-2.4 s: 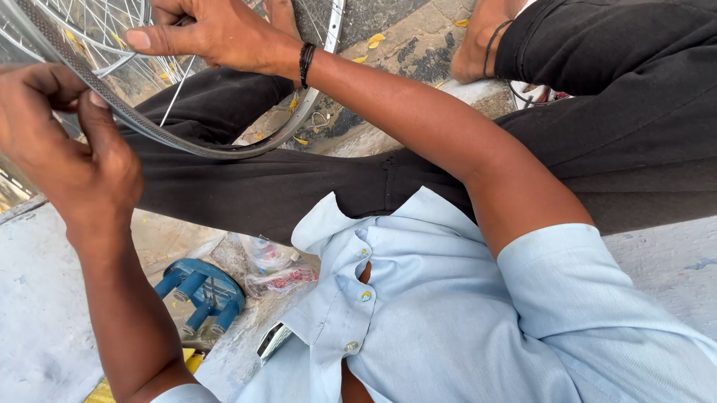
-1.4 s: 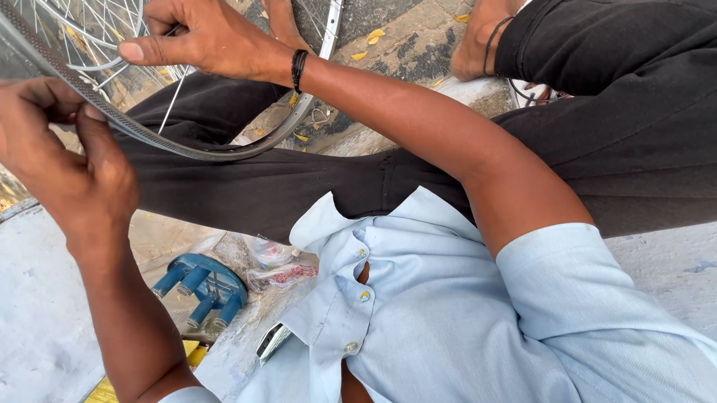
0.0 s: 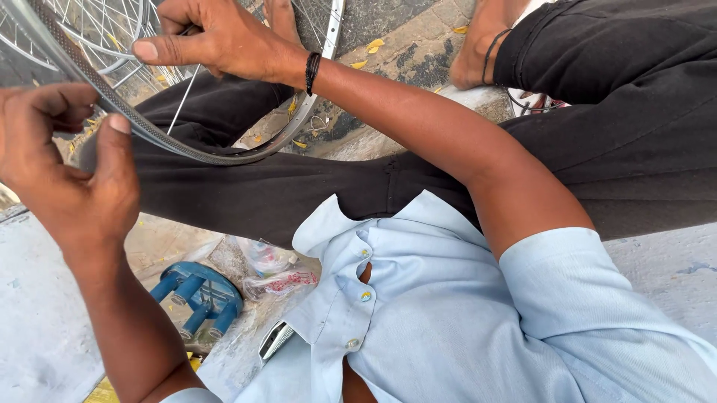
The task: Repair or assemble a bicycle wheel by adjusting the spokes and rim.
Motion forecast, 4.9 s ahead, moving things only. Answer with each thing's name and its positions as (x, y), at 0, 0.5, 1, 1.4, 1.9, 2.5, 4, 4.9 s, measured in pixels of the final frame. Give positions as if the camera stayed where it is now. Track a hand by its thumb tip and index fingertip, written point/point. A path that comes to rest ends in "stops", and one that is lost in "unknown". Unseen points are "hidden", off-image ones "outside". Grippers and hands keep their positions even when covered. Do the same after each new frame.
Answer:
partly laced silver bicycle wheel: (185, 69) (163, 55) outside outside outside outside (156, 30) (181, 5)
left hand: (109, 134)/(94, 126) (169, 141)/(128, 103) outside outside outside outside (111, 118)/(82, 66) (86, 82)/(133, 40)
right hand: (144, 55)/(193, 58) (112, 10)/outside outside outside outside (75, 12)/outside (159, 76)/(155, 70) outside

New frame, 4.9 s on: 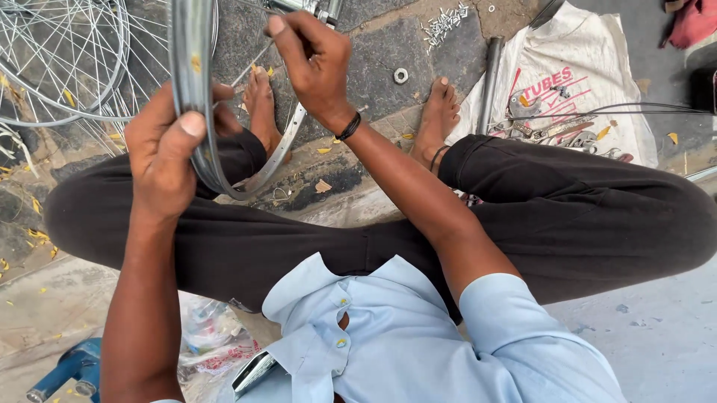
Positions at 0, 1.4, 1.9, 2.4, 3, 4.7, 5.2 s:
partly laced silver bicycle wheel: (247, 73) outside outside outside (284, 69) (269, 93) (277, 78)
left hand: (186, 115)/(216, 91) (180, 141)/(207, 126) (175, 144)/(202, 117) (194, 114)/(234, 118) (197, 137)/(200, 127) (292, 53)/(273, 30) (313, 54)/(300, 53)

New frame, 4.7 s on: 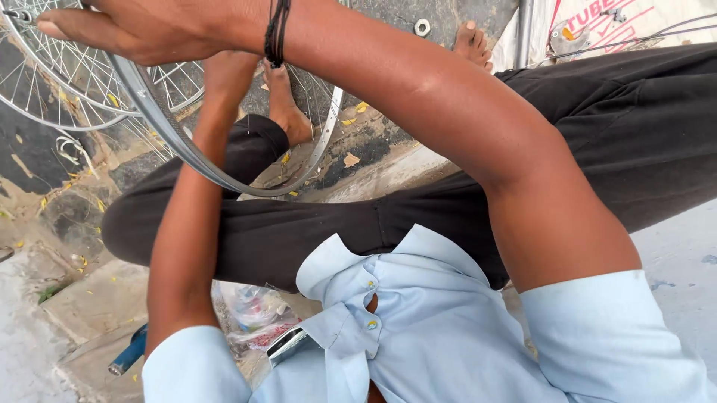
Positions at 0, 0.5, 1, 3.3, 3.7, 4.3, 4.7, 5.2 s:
partly laced silver bicycle wheel: (230, 84) (254, 69) (253, 73) (262, 97) (216, 44) (258, 22) (249, 29) (251, 20)
left hand: (257, 39)/(238, 21) (282, 35)/(271, 38) (288, 16)/(287, 24) outside/(172, 14) (220, 66)/(186, 35) (271, 60)/(216, 22) (258, 51)/outside (264, 18)/outside

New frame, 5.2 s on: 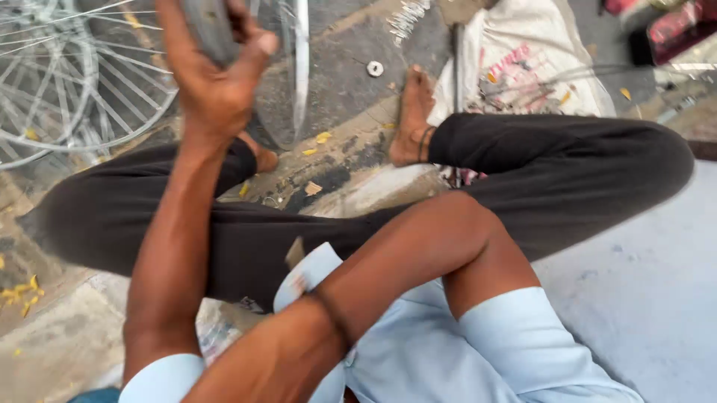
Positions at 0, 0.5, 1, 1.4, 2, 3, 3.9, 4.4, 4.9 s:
partly laced silver bicycle wheel: (252, 50) outside outside (177, 10) (188, 110) (223, 118) (226, 108) (245, 104) (241, 30)
left hand: (264, 49)/outside (254, 57)/(190, 23) (281, 67)/(213, 12) (274, 91)/(217, 58) (293, 110)/(233, 84) (170, 154)/(148, 121) (141, 151)/(124, 120) (228, 180)/(177, 143) (284, 69)/(217, 42)
right hand: (334, 1)/outside (381, 2)/outside (373, 10)/(383, 10) outside (222, 115)/(182, 90) (194, 146)/(148, 104) (181, 135)/(154, 125) (194, 114)/(172, 76) unknown

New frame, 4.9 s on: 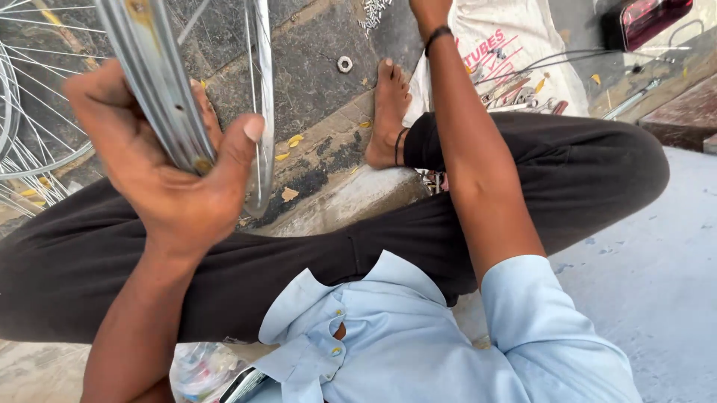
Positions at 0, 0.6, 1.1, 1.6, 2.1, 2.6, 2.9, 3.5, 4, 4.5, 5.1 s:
partly laced silver bicycle wheel: (196, 78) outside (209, 54) (191, 129) (189, 129) (215, 86) (183, 115) (212, 124) (205, 125) (197, 123) (232, 129)
left hand: (251, 121)/(166, 93) (257, 99)/(196, 68) (305, 135)/(242, 94) (320, 146)/(253, 113) (324, 144)/(257, 107) (220, 123)/(197, 95) (170, 166)/(141, 130) (114, 178)/(103, 150) (104, 171)/(86, 140) (107, 168)/(104, 156) (277, 186)/(227, 124)

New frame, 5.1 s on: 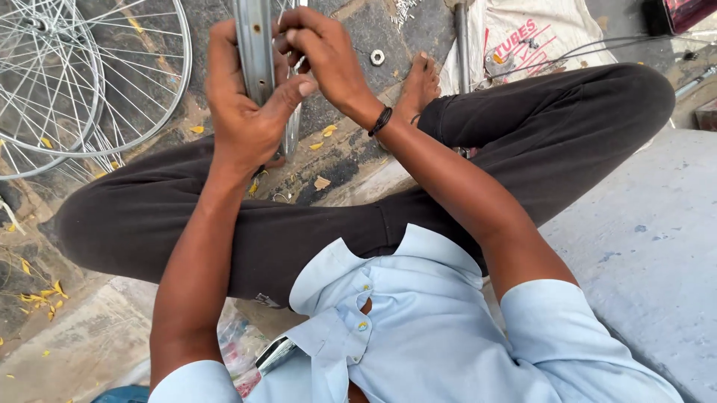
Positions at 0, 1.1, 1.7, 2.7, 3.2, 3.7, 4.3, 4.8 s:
partly laced silver bicycle wheel: (269, 62) (238, 25) (243, 42) (239, 36) (243, 23) (228, 2) outside outside
left hand: (308, 92)/(265, 37) (288, 80)/(245, 52) (277, 53)/(230, 19) (260, 32)/outside (272, 9)/outside outside (262, 63)/(205, 45) (269, 22)/(210, 3)
right hand: (288, 39)/(273, 39) (177, 32)/(188, 27) (268, 22)/(281, 19) outside unknown

